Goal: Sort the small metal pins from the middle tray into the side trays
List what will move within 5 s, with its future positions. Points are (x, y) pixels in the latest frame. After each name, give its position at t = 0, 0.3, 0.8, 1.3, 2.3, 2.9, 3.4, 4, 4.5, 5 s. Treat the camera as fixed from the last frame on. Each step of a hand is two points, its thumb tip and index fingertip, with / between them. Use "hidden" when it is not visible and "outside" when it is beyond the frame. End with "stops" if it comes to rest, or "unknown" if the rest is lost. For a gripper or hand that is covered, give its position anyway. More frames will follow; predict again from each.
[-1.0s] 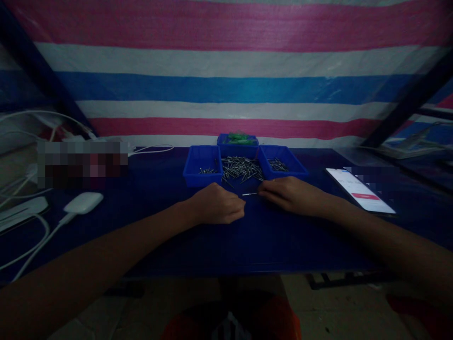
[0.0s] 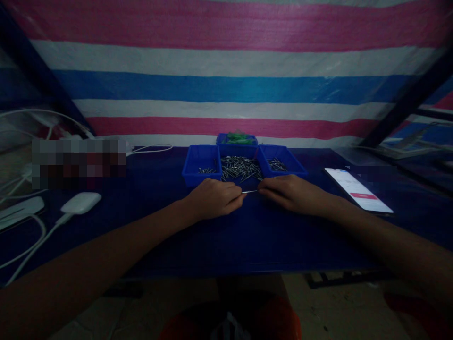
small metal pin: (250, 192) (251, 192) (251, 194) (251, 195) (250, 197) (275, 160) hidden hidden hidden hidden
left hand: (244, 197)/(232, 201) (244, 200)/(235, 199) (244, 200)/(238, 200) (241, 200)/(235, 201) (241, 203)/(233, 204) (238, 198)/(238, 193) (239, 196)/(239, 188) (243, 188)/(240, 186) (239, 187)/(239, 186) (239, 197)/(234, 197)
right hand: (262, 194)/(262, 197) (264, 193)/(260, 193) (264, 195)/(261, 196) (264, 198)/(261, 198) (262, 201)/(261, 201) (279, 164)/(280, 166) (271, 173)/(267, 169) (257, 219)/(258, 216) (251, 203)/(255, 204) (249, 201)/(251, 198)

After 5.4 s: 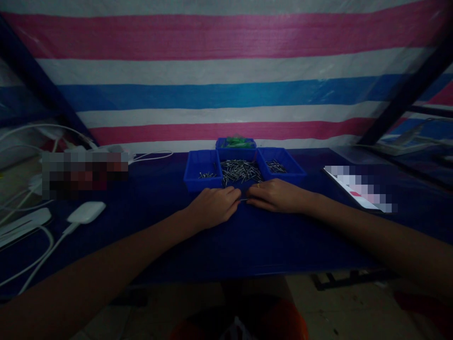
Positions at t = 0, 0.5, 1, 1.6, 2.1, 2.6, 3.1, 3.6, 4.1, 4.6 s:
left hand: (238, 202)/(235, 201) (239, 198)/(235, 198) (242, 206)/(240, 203) (244, 208)/(246, 205) (241, 203)/(239, 202) (239, 202)/(235, 202) (240, 197)/(234, 199) (245, 204)/(246, 199) (246, 209)/(246, 205) (244, 206)/(235, 206)

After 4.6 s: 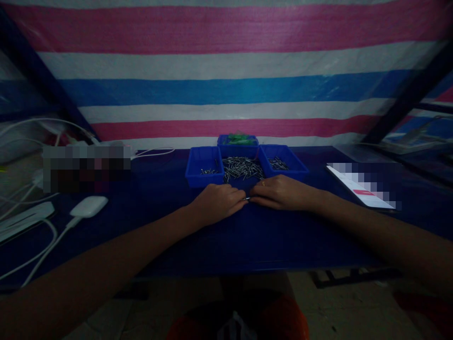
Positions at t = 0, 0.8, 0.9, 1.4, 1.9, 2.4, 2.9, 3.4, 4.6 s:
small metal pin: (248, 199) (247, 196) (247, 195) (248, 196) (247, 192) (247, 193) (248, 195) (248, 195) (247, 190)

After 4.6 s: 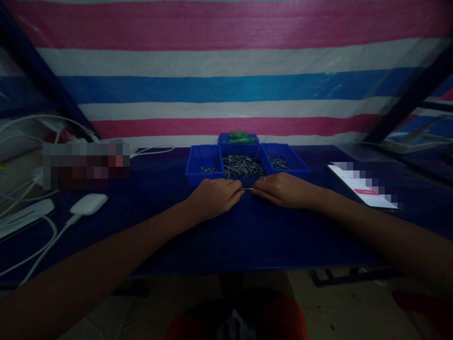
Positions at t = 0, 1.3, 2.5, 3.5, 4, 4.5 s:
left hand: (242, 193)/(236, 193) (244, 200)/(237, 200) (238, 191)/(233, 192) (246, 199)/(247, 195) (242, 197)/(239, 196) (243, 195)/(238, 193)

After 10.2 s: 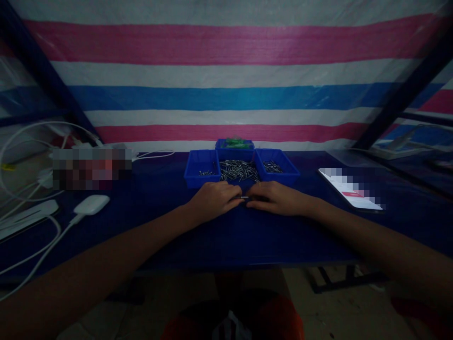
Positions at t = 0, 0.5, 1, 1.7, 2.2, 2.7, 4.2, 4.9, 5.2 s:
right hand: (249, 206)/(250, 205) (251, 199)/(251, 201) (252, 200)/(251, 200) (253, 200)/(252, 200) (252, 195)/(256, 200) (253, 197)/(253, 199) (252, 194)/(256, 200) (253, 197)/(254, 197) (255, 198)/(255, 199)

